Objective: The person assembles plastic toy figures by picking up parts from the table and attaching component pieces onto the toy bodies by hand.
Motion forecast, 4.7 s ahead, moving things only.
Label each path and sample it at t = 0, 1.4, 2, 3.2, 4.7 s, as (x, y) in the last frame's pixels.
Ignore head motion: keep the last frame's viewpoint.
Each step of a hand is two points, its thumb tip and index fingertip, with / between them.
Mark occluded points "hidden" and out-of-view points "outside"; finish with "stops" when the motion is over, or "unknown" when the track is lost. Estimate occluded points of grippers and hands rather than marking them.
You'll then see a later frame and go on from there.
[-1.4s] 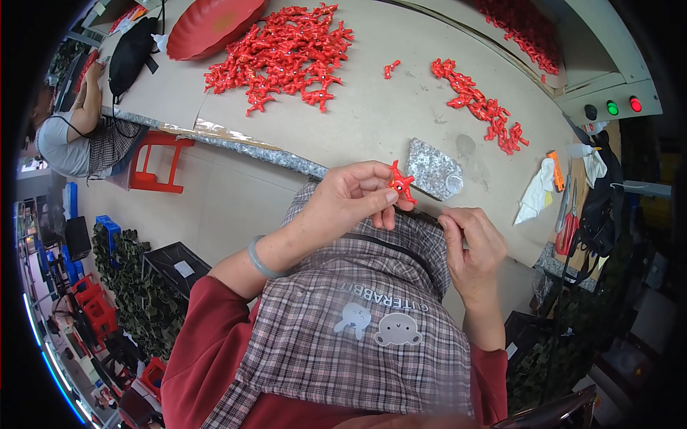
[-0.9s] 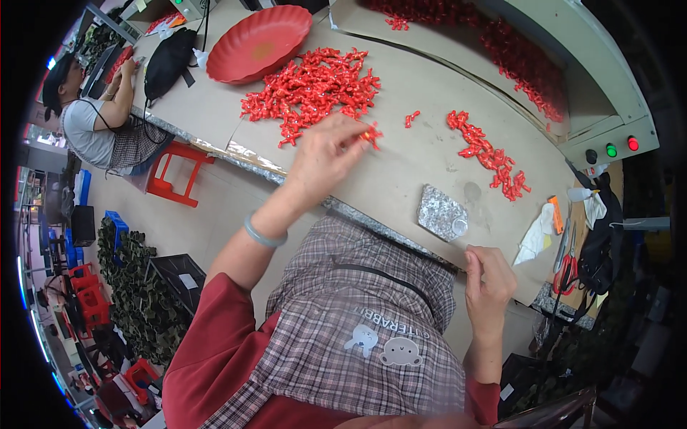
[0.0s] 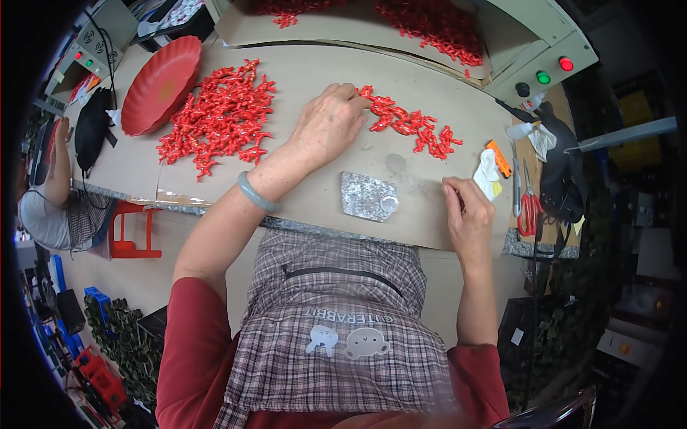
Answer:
red plastic toy figure body: (367, 94) (371, 154) (366, 190) (356, 216) (360, 205)
small red toy limb: hidden (432, 141) (416, 200) (410, 219) (402, 204)
left hand: (361, 117)/(363, 104) (370, 167)/(380, 146) (369, 200)/(377, 183) (373, 229)/(369, 211) (354, 215)/(363, 199)
right hand: (449, 187)/(450, 182) (435, 146)/(435, 139) (425, 194)/(416, 188) (417, 215)/(406, 218) (410, 204)/(408, 197)

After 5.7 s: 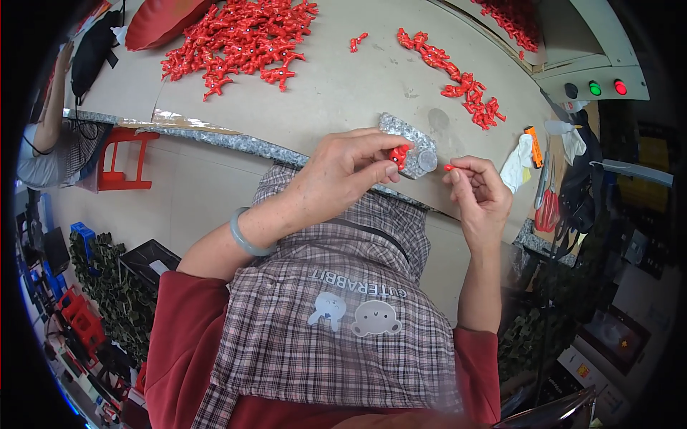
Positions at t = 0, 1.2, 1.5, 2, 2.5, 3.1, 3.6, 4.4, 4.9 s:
red plastic toy figure body: (399, 156) (404, 175) (406, 183) (400, 179) (399, 187) (397, 188) stops
small red toy limb: (449, 167) (417, 185) (413, 193) (408, 191) (405, 197) (404, 198) (403, 197) (403, 196) (403, 203)
left hand: (392, 168)/(407, 149) (398, 183)/(408, 165) (397, 189)/(410, 170) (393, 186)/(407, 170) (389, 191)/(403, 178) stops
right hand: (451, 172)/(452, 166) (416, 188)/(424, 176) (406, 194)/(419, 185) (404, 193)/(416, 180) (402, 196)/(413, 183) (401, 198)/(412, 186) (402, 198)/(411, 184) (398, 193)/(409, 189) (394, 201)/(409, 188)

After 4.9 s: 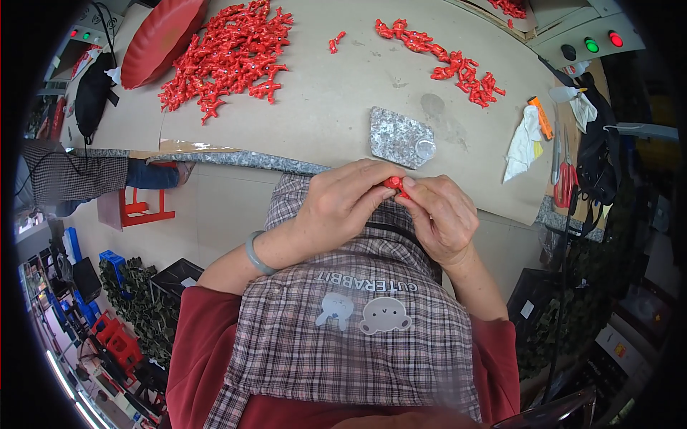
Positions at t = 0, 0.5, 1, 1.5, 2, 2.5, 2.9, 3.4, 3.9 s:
red plastic toy figure body: (394, 183) (389, 186) (353, 146) (324, 128) (320, 126) (353, 145) (369, 132) (369, 137) (368, 142)
small red toy limb: (333, 45) (333, 45) (333, 45) (342, 72) (354, 109) (387, 125) (411, 138) (447, 145) (440, 151)
left hand: (387, 186)/(401, 170) (378, 184)/(390, 171) (353, 159)/(353, 135) (330, 143)/(324, 113) (338, 139)/(336, 117) (366, 151)/(362, 136) (394, 148)/(384, 121) (365, 145)/(381, 115) (376, 156)/(381, 140)
right hand: (396, 194)/(407, 179) (391, 196)/(401, 182) (388, 118)/(387, 94) (341, 49)/(345, 40) (360, 98)/(354, 96) (377, 137)/(375, 133) (423, 137)/(417, 126) (450, 149)/(448, 140) (450, 152)/(444, 144)

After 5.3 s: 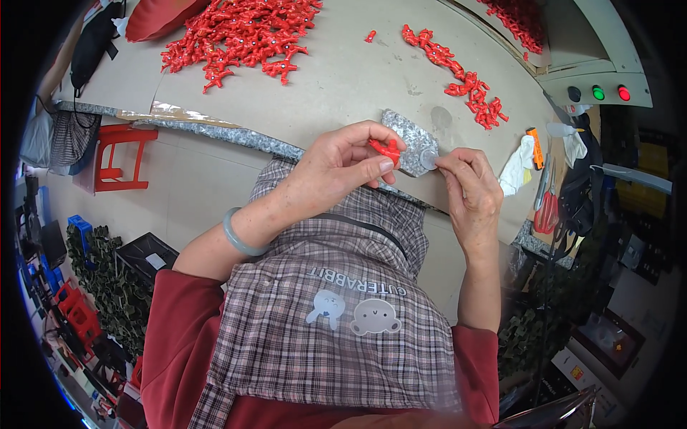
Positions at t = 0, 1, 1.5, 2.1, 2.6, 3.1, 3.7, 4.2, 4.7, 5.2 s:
red plastic toy figure body: (388, 151) (400, 166) (404, 176) (403, 182) (404, 186) (403, 186) (405, 189) (404, 189) (405, 190) (402, 182)
small red toy limb: hidden (433, 177) (416, 187) (410, 192) hidden hidden hidden hidden hidden hidden
left hand: (390, 162)/(401, 146) (394, 174)/(408, 157) (398, 183)/(413, 168) (394, 188)/(411, 171) (396, 192)/(412, 175) (396, 192)/(413, 178) (397, 196)/(416, 180) (397, 196)/(415, 182) (396, 196)/(417, 182) (397, 191)/(409, 172)
right hand: (449, 169)/(444, 159) (433, 183)/(432, 167) (416, 191)/(422, 184) (405, 193)/(416, 186) (406, 195)/(417, 188) (407, 193)/(416, 187) (409, 195)/(419, 195) (407, 196)/(418, 194) unknown

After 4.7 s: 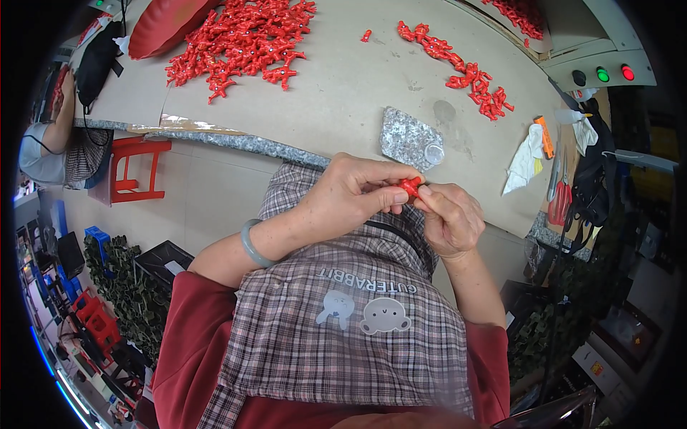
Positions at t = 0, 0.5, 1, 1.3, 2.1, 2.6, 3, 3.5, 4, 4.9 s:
red plastic toy figure body: (410, 187) (407, 179) (405, 178) (399, 181) (417, 177) (396, 178) (406, 168) (405, 162) (401, 163) (467, 188)
small red toy limb: hidden hidden (423, 186) hidden hidden hidden (420, 173) hidden hidden hidden
white wiping cloth: (524, 159) (524, 159) (524, 159) (524, 159) (524, 159) (524, 159) (524, 159) (524, 159) (524, 159) (487, 186)
left hand: (401, 192)/(422, 177) (402, 188)/(413, 168) (401, 186)/(411, 169) (397, 185)/(407, 174) (408, 189)/(418, 174) (395, 188)/(404, 176) (400, 188)/(411, 138) (390, 167)/(398, 149) (385, 163)/(392, 157) (460, 199)/(476, 177)

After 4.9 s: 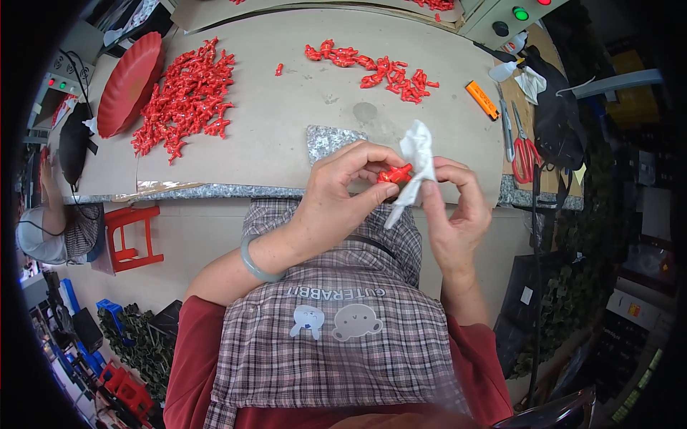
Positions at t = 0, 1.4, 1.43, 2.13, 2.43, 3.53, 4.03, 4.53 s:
red plastic toy figure body: (395, 175) (378, 181) (381, 182) hidden hidden hidden hidden hidden
white wiping cloth: (416, 166) (471, 131) stops
red plastic toy figure body: hidden hidden hidden hidden hidden hidden (355, 100) (336, 142)
small red toy limb: hidden hidden hidden hidden hidden (412, 110) (412, 119) (406, 137)
left hand: (393, 187)/(399, 162) (379, 194)/(382, 168) (381, 196)/(385, 170) (181, 104)/(181, 79) (270, 87)/(277, 66) (378, 88)/(380, 78) (356, 112)/(366, 91) (328, 143)/(349, 127)
right hand: (429, 179)/(437, 170) (406, 187)/(407, 182) (407, 188)/(409, 184) (422, 150)/(420, 139) (420, 134)/(417, 125) (419, 114)/(423, 107) (419, 123)/(420, 114) (409, 142)/(404, 131)

